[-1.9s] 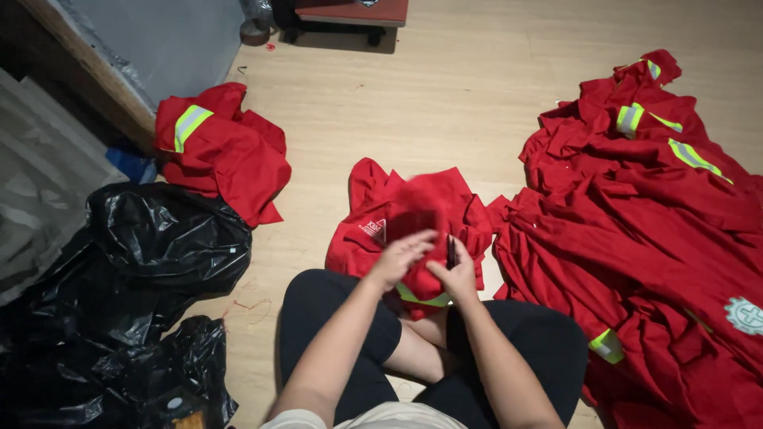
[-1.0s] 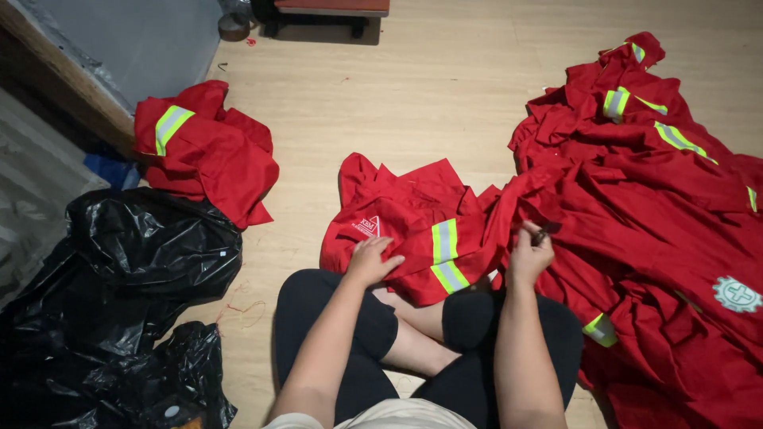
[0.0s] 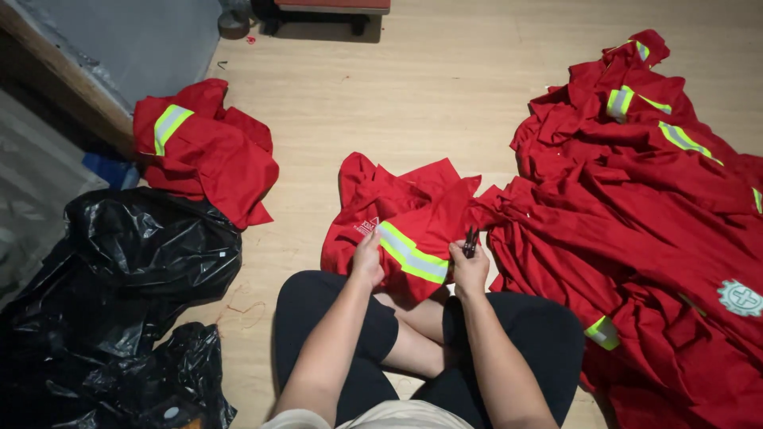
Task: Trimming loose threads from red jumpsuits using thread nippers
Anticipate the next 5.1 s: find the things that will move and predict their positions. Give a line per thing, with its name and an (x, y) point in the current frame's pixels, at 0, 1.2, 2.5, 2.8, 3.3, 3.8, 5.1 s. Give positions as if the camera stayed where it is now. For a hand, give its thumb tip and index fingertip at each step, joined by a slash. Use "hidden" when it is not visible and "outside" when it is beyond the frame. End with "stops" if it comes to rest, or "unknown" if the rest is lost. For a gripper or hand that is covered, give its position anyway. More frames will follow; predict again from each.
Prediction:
red jumpsuit with reflective stripes: (405, 223) (405, 223) (406, 223) (405, 223) (404, 223) (405, 223) (426, 223)
black thread nippers: (470, 242) (452, 255) (456, 254) (433, 272) (434, 267) (461, 255) (557, 263)
left hand: (378, 229)/(383, 224) (413, 257)/(411, 241) (415, 259)/(412, 243) (404, 248)/(402, 234) (393, 240)/(395, 231) (388, 238)/(389, 226) (389, 249)/(388, 236)
right hand: (453, 243)/(460, 242) (444, 248)/(439, 253) (451, 247)/(445, 252) (416, 274)/(423, 276) (421, 270)/(424, 263) (446, 250)/(459, 241) (553, 249)/(554, 253)

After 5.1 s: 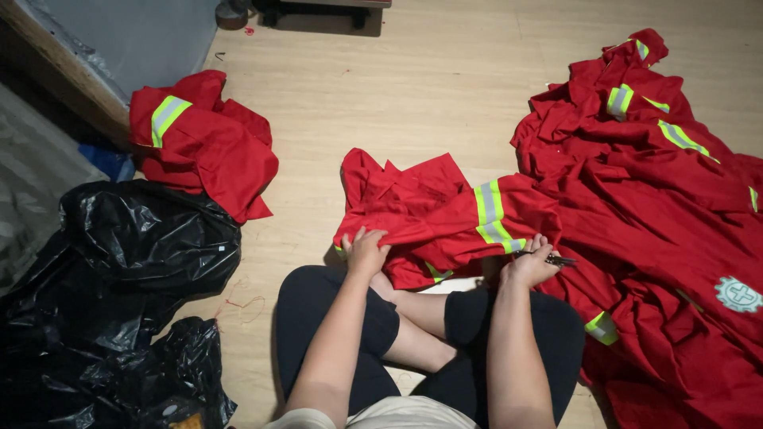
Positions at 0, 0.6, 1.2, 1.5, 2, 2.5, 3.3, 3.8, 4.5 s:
black thread nippers: (557, 260) (547, 249) (502, 244) (443, 249) (443, 247) (452, 246) (440, 248) (439, 248) (433, 252)
left hand: (389, 245)/(388, 231) (416, 286)/(408, 276) (368, 231)/(346, 227) (388, 248)/(386, 239) (388, 233)/(390, 232) (396, 239)/(396, 236) (394, 239)/(393, 242) (418, 258)/(420, 251) (406, 249)/(404, 252)
right hand: (553, 246)/(554, 249) (540, 241)/(561, 242) (492, 232)/(497, 233) (425, 247)/(441, 243) (431, 245)/(433, 238) (438, 246)/(438, 245) (427, 254)/(427, 254) (427, 253)/(427, 251) (430, 262)/(434, 239)

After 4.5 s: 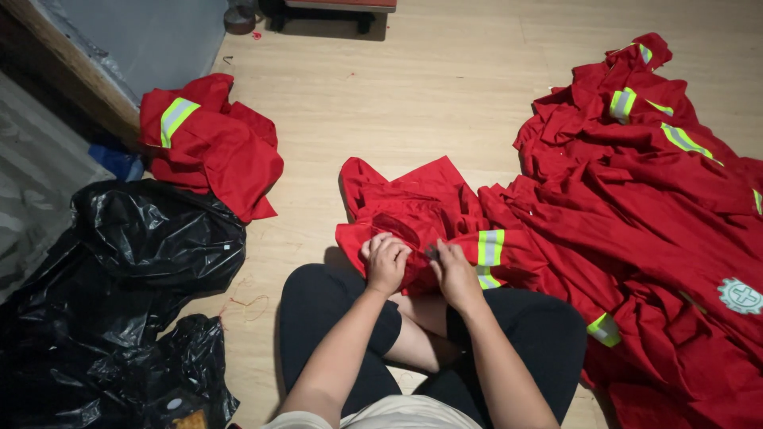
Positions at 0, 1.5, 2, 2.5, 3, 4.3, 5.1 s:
left hand: (409, 249)/(407, 253) (394, 239)/(394, 241) (415, 253)/(417, 249) (414, 259)/(414, 258) (314, 226)/(331, 231) (351, 231)/(345, 223) (415, 278)/(421, 257)
right hand: (433, 262)/(438, 240) (433, 249)/(435, 256) (438, 248)/(440, 250) (427, 252)/(431, 259) (432, 252)/(436, 259) (432, 254)/(435, 251) (426, 254)/(429, 251)

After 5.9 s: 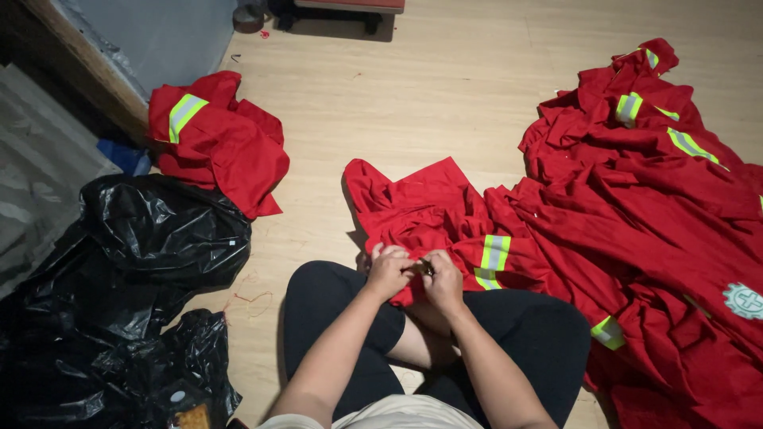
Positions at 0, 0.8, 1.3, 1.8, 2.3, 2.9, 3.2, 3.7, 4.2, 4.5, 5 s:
black thread nippers: (423, 267) (422, 257) (417, 263) (433, 252) (431, 260) (447, 267) (446, 267) (453, 260) (434, 258) (439, 258) (430, 262)
left hand: (413, 273)/(416, 264) (401, 251)/(403, 249) (403, 251)/(405, 250) (362, 228)/(368, 228) (410, 261)/(415, 258) (392, 237)/(386, 229) (385, 236)/(381, 232) (410, 255)/(411, 249) (413, 262)/(406, 255) (417, 270)/(414, 260) (419, 275)/(416, 262)
right hand: (418, 263)/(423, 264) (423, 265)/(425, 254) (420, 270)/(421, 262) (427, 257)/(428, 246) (432, 265)/(429, 256) (446, 253)/(442, 256) (444, 256)/(436, 258) (439, 256)/(436, 256) (422, 267)/(416, 258) (430, 261)/(425, 251) (428, 267)/(426, 265)

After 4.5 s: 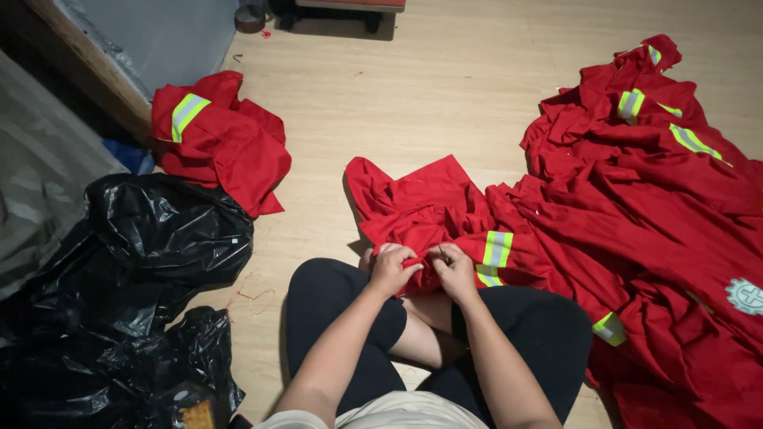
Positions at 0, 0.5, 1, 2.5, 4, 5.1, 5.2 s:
right hand: (433, 259)/(428, 250) (431, 265)/(429, 263) (433, 260)/(431, 258) (426, 261)/(426, 266) (429, 259)/(429, 275) (435, 267)/(441, 276) (438, 260)/(440, 268)

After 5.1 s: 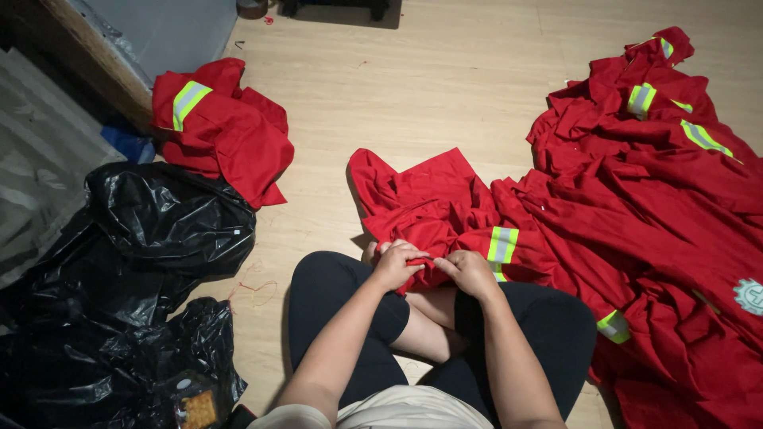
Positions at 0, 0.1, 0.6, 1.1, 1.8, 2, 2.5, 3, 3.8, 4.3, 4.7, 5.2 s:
black thread nippers: hidden hidden (439, 257) (462, 253) (459, 244) (455, 245) (445, 250) (514, 234) (523, 228) (512, 229) (506, 227) (502, 226)
left hand: (424, 266)/(428, 255) (423, 265)/(426, 254) (427, 256)/(427, 251) (408, 232)/(404, 233) (392, 234)/(396, 226) (393, 235)/(397, 225) (423, 254)/(429, 238) (426, 261)/(416, 223) (398, 211)/(405, 218) (404, 225)/(403, 225) (447, 261)/(444, 248) (385, 215)/(394, 220)
right hand: (438, 261)/(444, 271) (441, 254)/(443, 262) (430, 260)/(432, 255) (450, 247)/(449, 247) (456, 245)/(457, 239) (452, 248)/(448, 242) (426, 268)/(429, 253) (489, 231)/(501, 223) (500, 228)/(511, 223) (490, 231)/(496, 228) (488, 232)/(493, 230) (481, 231)/(486, 229)

